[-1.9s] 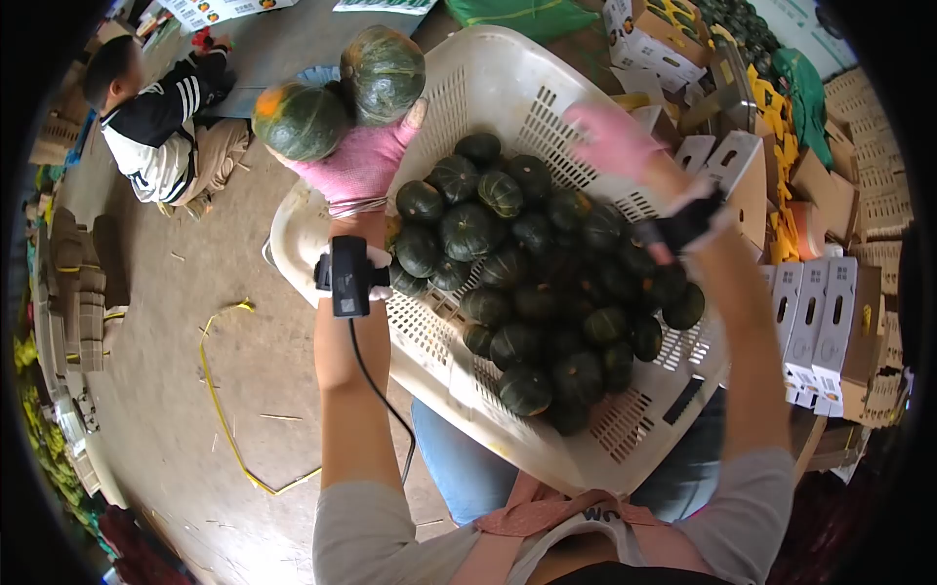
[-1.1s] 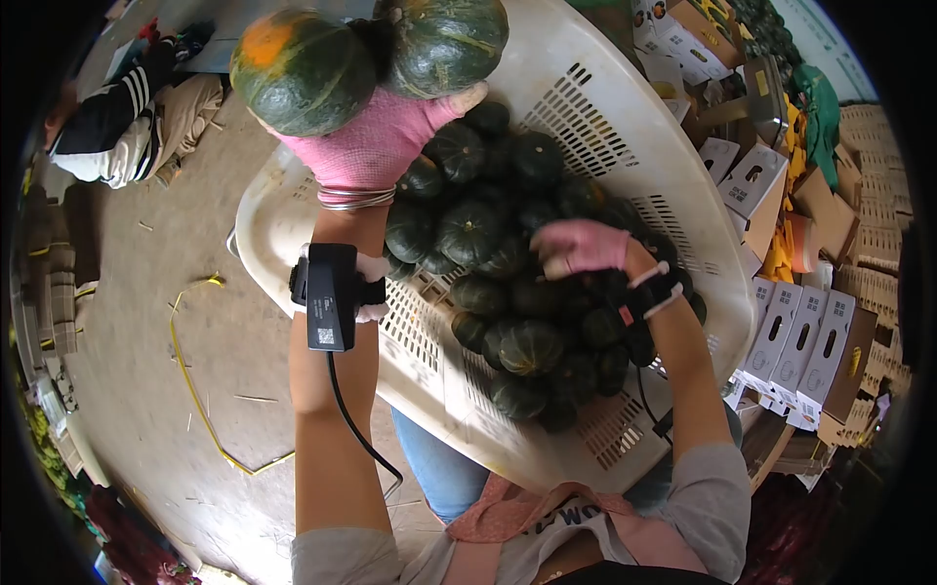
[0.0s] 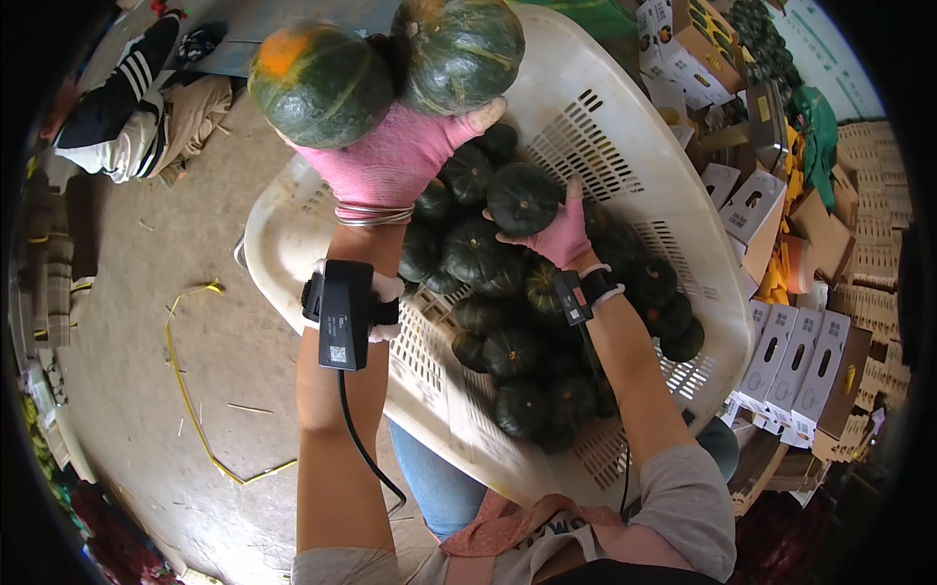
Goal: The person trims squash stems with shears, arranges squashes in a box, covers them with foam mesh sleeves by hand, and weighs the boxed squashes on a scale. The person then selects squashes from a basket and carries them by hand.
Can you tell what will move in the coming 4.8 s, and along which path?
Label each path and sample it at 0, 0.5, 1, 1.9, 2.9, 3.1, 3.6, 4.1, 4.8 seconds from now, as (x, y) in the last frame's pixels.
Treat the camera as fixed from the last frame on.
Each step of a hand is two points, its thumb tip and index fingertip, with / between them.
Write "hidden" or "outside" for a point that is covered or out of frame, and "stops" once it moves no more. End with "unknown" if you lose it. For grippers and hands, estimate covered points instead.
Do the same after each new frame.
green squash with orange patch: (321, 85) (324, 85) (330, 85) (349, 79) (445, 137) (572, 298) (631, 497) hidden hidden
grey-green ribbed squash: (457, 51) (466, 64) (458, 76) (481, 79) (570, 119) (664, 246) (706, 477) hidden hidden
green squash with yellow stripes: (546, 290) (546, 290) (546, 290) hidden hidden hidden (666, 514) outside hidden
dark green squash: (523, 199) (517, 366) (505, 383) (525, 295) (531, 321) (616, 409) (726, 498) hidden hidden
left hand: (509, 117)/(425, 21) (498, 121)/(421, 27) (458, 114)/(406, 36) (359, 119)/(389, 55) (678, 194)/(628, 88) (732, 314)/(715, 183) (657, 533)/(669, 451) unknown
right hand: (568, 174)/(512, 175) (510, 355)/(494, 339) (498, 390)/(488, 352) (519, 293)/(547, 262) (521, 352)/(540, 305) (600, 439)/(622, 376) (693, 499)/(661, 471) outside unknown

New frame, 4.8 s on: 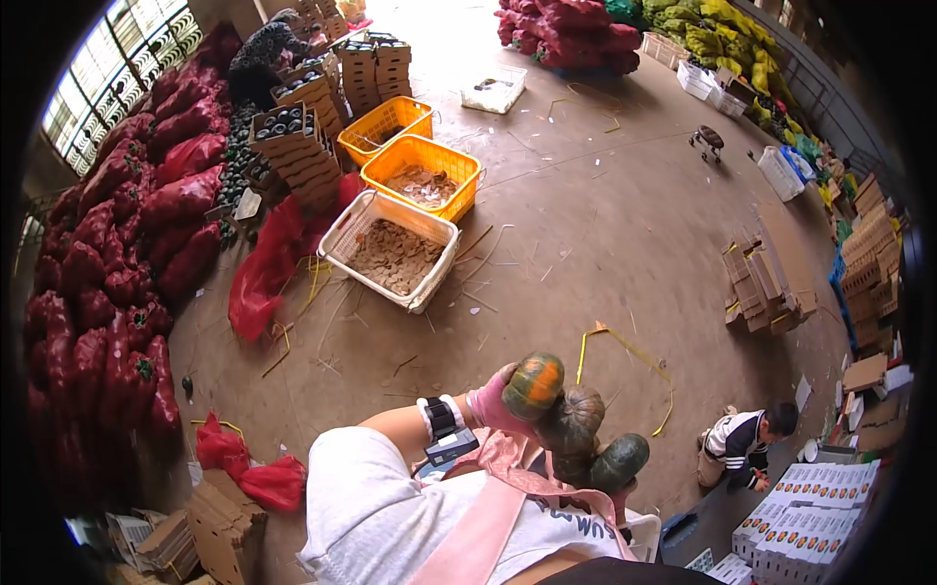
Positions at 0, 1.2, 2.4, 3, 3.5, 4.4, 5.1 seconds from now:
green squash with orange patch: (533, 386) (513, 98) (463, 52) (422, 57) (411, 59) (434, 50) (425, 40)
grey-green ribbed squash: (572, 418) (539, 98) (475, 47) (432, 51) (423, 51) (441, 42) (430, 34)
green squash with yellow stripes: (575, 462) (568, 113) (505, 55) (465, 49) (460, 45) stops
dark green squash: (619, 462) (588, 103) (516, 46) (471, 40) (465, 37) stops
left hand: (532, 411)/(565, 390) (530, 100)/(533, 103) (451, 49)/(466, 53) (416, 55)/(425, 60) (425, 52)/(416, 56) (424, 48)/(433, 55) (414, 38)/(426, 44)
right hand: (629, 469)/(598, 448) (601, 96)/(572, 111) (524, 39)/(509, 53) (473, 30)/(471, 50) (467, 29)/(465, 46) stops

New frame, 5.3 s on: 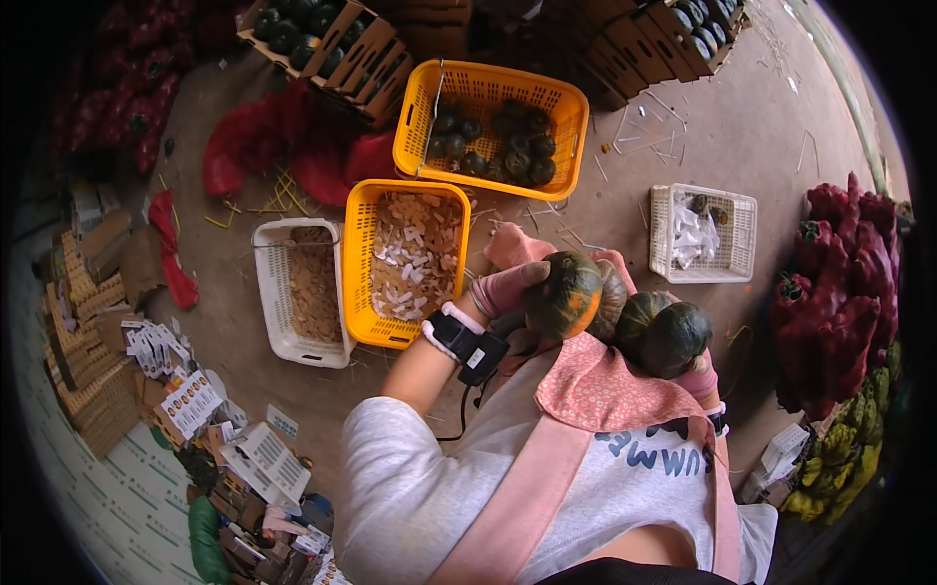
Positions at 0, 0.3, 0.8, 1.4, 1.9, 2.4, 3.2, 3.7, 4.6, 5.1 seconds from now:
green squash with orange patch: (562, 294) (555, 293) (529, 289) (515, 299) (488, 299) (564, 206) (756, 343) (766, 366) (779, 454) (789, 467)
grey-green ribbed squash: (606, 300) (598, 297) (576, 293) (556, 297) (542, 288) (620, 231) (735, 381) (746, 399) (758, 478) (770, 483)
green squash with yellow stripes: (643, 326) (636, 318) (619, 312) (600, 309) hidden hidden hidden hidden (763, 465) (780, 469)
dark green squash: (675, 339) (664, 341) (646, 339) (634, 331) (610, 317) (662, 334) (716, 397) (743, 409) (750, 502) (770, 523)
left hand: (540, 269)/(584, 267) (532, 270)/(573, 266) (504, 267)/(551, 277) (482, 283)/(520, 273) (456, 288)/(504, 272) (615, 282)/(617, 233) (741, 373)/(750, 362) (749, 388)/(757, 387) (763, 468)/(766, 469) (776, 478)/(775, 477)
right hand: (696, 365)/(665, 311) (682, 375)/(660, 291) (673, 374)/(629, 299) (650, 378)/(619, 270) (639, 357)/(609, 266) (683, 353)/(651, 314) (707, 419)/(717, 382) (740, 430)/(740, 397) (747, 513)/(750, 498) (770, 517)/(770, 529)

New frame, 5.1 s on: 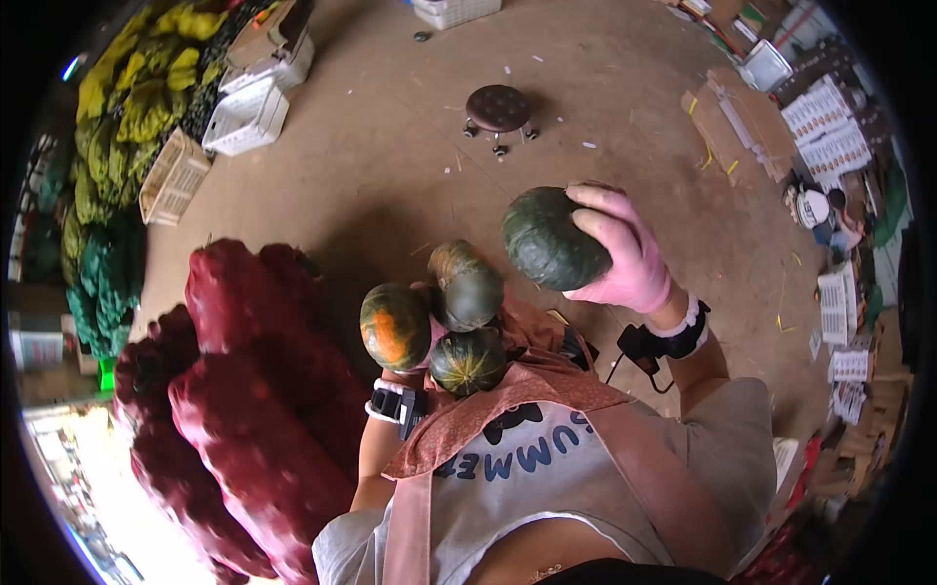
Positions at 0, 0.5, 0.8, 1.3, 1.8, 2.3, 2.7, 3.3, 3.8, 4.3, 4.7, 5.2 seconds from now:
green squash with orange patch: (395, 326) (456, 243) (498, 257) (465, 253) (324, 266) (312, 204) (302, 217) (546, 492) outside (605, 556) (620, 584) outside
grey-green ribbed squash: (464, 285) (534, 271) (571, 297) (528, 276) (466, 277) (376, 156) (402, 237) (445, 359) (447, 526) (462, 519) (539, 528) (538, 490)
green squash with yellow stripes: (467, 360) (476, 322) (503, 339) (474, 336) (366, 286) (351, 235) (356, 219) (551, 449) outside (557, 563) (589, 576) (545, 578)
dark green squash: (556, 238) (675, 295) (681, 331) (603, 265) (514, 219) (336, 126) (282, 179) (372, 364) (400, 551) (420, 543) (499, 540) (497, 484)
left hand: (453, 311)/(440, 295) (502, 282)/(504, 263) (542, 293)/(538, 281) (495, 281)/(497, 260) (344, 258)/(350, 253) (283, 209)/(310, 193) (276, 232)/(303, 211) (558, 524)/(506, 498) outside (615, 570)/(579, 558) (610, 570)/(581, 577) outside/(525, 577)
right hand: (563, 274)/(577, 219) (660, 319)/(696, 295) (703, 356)/(675, 290) (630, 274)/(577, 243) (491, 216)/(477, 235) (323, 129)/(342, 144) (297, 193)/(308, 204) (377, 386)/(421, 376) (398, 560)/(419, 537) (405, 556)/(442, 538) (494, 550)/(505, 531) (495, 492)/(508, 489)

